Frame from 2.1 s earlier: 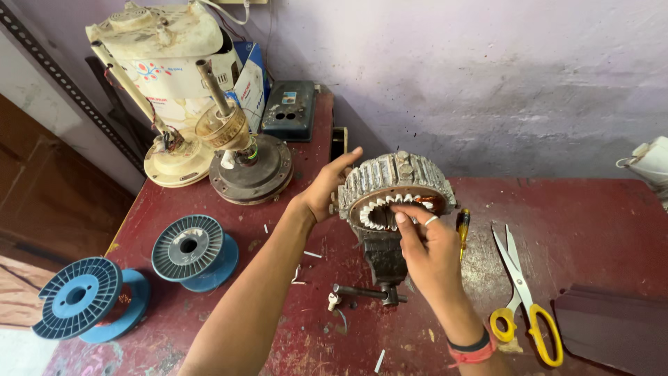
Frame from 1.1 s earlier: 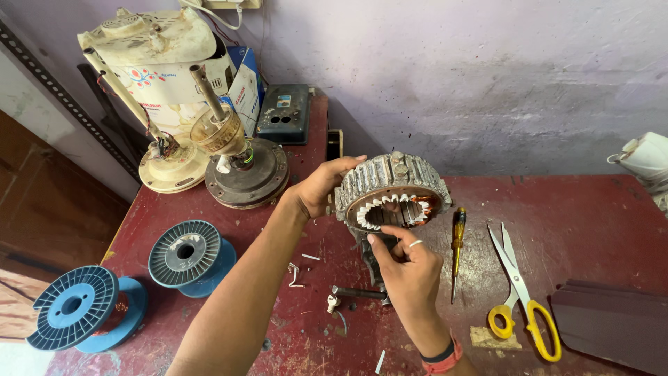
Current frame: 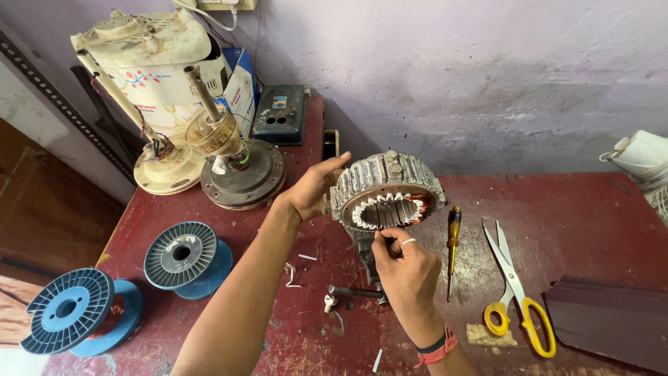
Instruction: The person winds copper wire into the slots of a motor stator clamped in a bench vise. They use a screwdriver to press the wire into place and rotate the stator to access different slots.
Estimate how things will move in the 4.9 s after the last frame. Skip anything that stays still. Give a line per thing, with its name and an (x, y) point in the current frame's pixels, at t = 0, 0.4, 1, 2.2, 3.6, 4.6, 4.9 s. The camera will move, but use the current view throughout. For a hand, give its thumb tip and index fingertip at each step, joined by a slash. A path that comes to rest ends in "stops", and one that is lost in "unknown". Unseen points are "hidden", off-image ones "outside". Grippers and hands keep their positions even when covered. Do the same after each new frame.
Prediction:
thin copper wire strand: (379, 228) (389, 224) (400, 221) (409, 227) (404, 229) hidden hidden
left hand: (347, 154)/(366, 181) (349, 162)/(365, 173) (357, 167)/(374, 178) (359, 178)/(371, 182) (383, 233)/(381, 204) stops
right hand: (379, 238)/(384, 235) (387, 235)/(387, 239) (398, 232)/(400, 235) (406, 235)/(406, 246) (404, 243)/(404, 257) (405, 230)/(399, 194) (402, 232)/(399, 201)

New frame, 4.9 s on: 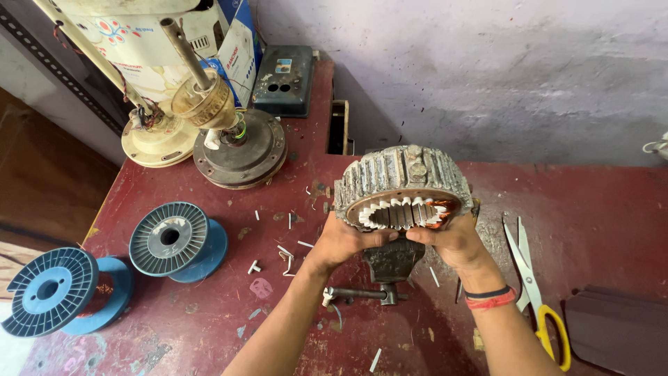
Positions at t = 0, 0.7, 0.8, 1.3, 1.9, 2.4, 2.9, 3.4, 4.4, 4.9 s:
yellow-handled screwdriver: (458, 290) (458, 290) (458, 290) (458, 290) (471, 246) (526, 250) (468, 349) (455, 334) (439, 308) (433, 307)
right hand: (413, 236)/(412, 199) (414, 238)/(412, 198) (415, 236)/(414, 194) (413, 231)/(412, 191) (453, 245)/(474, 239) (474, 254)/(482, 249) (427, 273)/(438, 271) (421, 270)/(430, 269) (412, 251)/(420, 253) (410, 241)/(419, 246)

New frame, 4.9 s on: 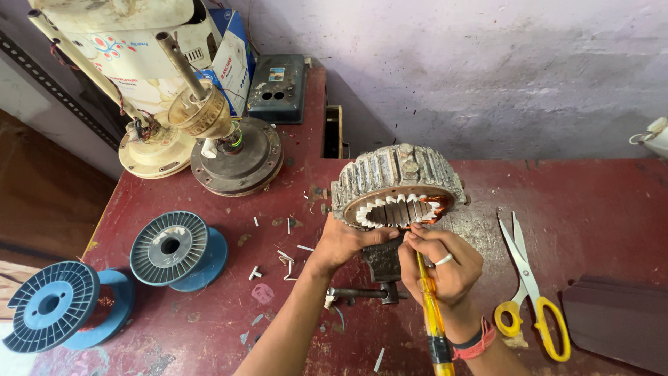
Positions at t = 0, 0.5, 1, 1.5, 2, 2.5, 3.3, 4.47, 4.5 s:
yellow-handled screwdriver: (429, 295) (441, 317) (431, 319) (501, 287) (456, 301) (453, 303) (445, 309) stops
thin copper wire strand: hidden hidden hidden hidden hidden (412, 229) (418, 269) stops
left hand: (394, 235)/(392, 201) (393, 235)/(392, 205) (393, 237)/(388, 198) (376, 238)/(365, 190) (371, 290)/(370, 284) (377, 241)/(322, 168) (393, 237)/(389, 201) stops
right hand: (406, 235)/(414, 240) (410, 250)/(416, 246) (407, 258)/(414, 262) (465, 278)/(470, 270) (447, 281)/(463, 267) (411, 242)/(413, 232) (426, 339)/(425, 337) outside/(418, 371) outside/(418, 372)

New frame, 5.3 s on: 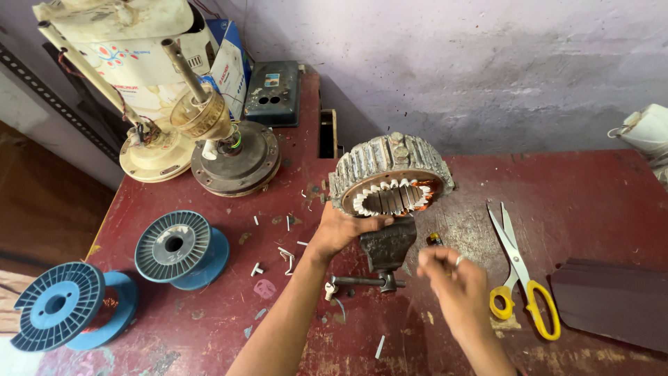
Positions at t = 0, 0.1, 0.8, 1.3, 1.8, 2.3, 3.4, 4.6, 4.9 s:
thin copper wire strand: (415, 236) (415, 254) (401, 212) (403, 212) (409, 255) hidden hidden hidden hidden
left hand: (389, 225)/(387, 196) (389, 225)/(385, 193) (388, 225)/(387, 200) (387, 227)/(385, 198) (389, 230)/(386, 198) (386, 222)/(383, 191) (388, 229)/(387, 199) (387, 227)/(377, 180) (386, 227)/(376, 178)
right hand: (427, 266)/(423, 265) (424, 300)/(419, 299) (402, 222)/(407, 215) (403, 217)/(405, 215) (410, 316)/(415, 322) (422, 218)/(408, 166) (409, 228)/(396, 201) (410, 224)/(405, 192) (408, 223)/(402, 196)

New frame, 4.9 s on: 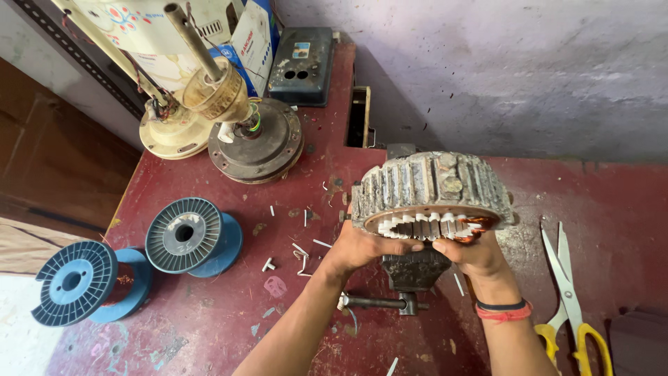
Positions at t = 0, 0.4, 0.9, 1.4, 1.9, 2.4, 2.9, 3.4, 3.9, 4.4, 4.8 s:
thin copper wire strand: hidden (451, 251) (445, 276) (452, 275) (451, 250) (453, 256) (435, 276) hidden hidden hidden (449, 247)
left hand: (413, 251)/(407, 190) (413, 253)/(407, 208) (421, 314)/(424, 299) (440, 312)/(455, 278) (431, 306)/(446, 274) (431, 310)/(454, 261) (406, 294)/(412, 264) (415, 256)/(414, 202) (415, 253)/(415, 213) (414, 255)/(413, 213) (415, 249)/(416, 212)
right hand: (439, 245)/(435, 210) (448, 272)/(453, 211) (443, 277)/(451, 243) (454, 279)/(448, 273) (449, 255)/(452, 248) (456, 268)/(459, 263) (436, 289)/(447, 281) (446, 258)/(441, 202) (432, 249)/(432, 210) (433, 250)/(427, 213) (438, 260)/(455, 245)

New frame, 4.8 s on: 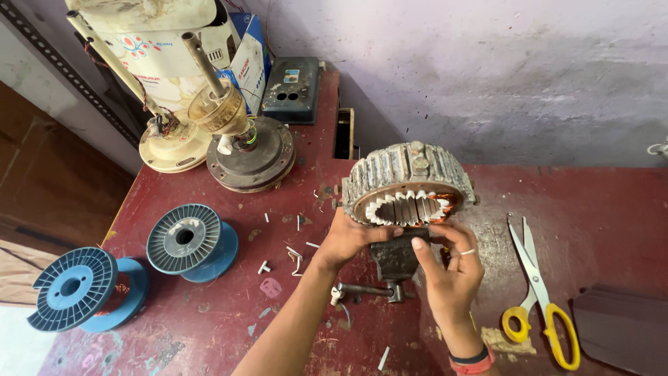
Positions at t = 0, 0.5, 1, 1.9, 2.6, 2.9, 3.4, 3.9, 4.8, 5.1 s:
thin copper wire strand: (427, 232) (431, 237) (424, 272) (425, 291) (425, 238) (422, 224) (415, 216) (413, 221) (410, 236) (414, 228)
left hand: (398, 234)/(398, 203) (399, 235)/(396, 203) (401, 236)/(397, 199) (413, 288)/(433, 268) (398, 270)/(391, 236) (334, 237)/(333, 223) (348, 147)/(382, 176) (360, 147)/(382, 170) (364, 150)/(384, 169) (366, 150)/(390, 168)
right hand: (418, 243)/(432, 229) (434, 248)/(439, 247) (429, 335)/(431, 335) (421, 344)/(426, 342) (428, 247)/(435, 242) (425, 234)/(428, 240) (412, 223)/(417, 235) (412, 229)/(422, 222) (409, 248)/(416, 238) (415, 239)/(420, 232)

